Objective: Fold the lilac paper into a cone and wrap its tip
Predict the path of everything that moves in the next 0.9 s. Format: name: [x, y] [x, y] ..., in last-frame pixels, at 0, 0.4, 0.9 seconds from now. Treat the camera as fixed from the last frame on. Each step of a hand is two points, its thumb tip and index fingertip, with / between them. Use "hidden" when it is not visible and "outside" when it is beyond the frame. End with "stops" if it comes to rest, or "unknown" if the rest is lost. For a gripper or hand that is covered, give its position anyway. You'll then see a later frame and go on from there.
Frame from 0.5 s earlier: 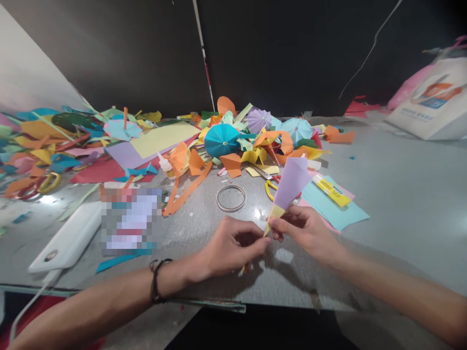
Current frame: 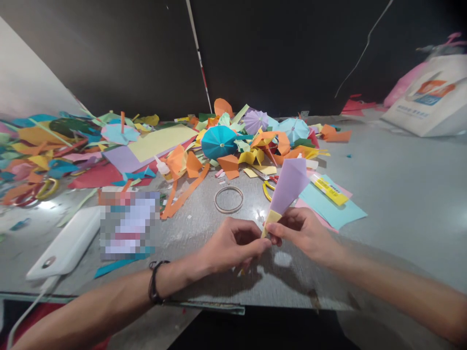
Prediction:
right hand: [263, 229]/[268, 234] [259, 230]/[264, 236] [267, 218]/[274, 230]

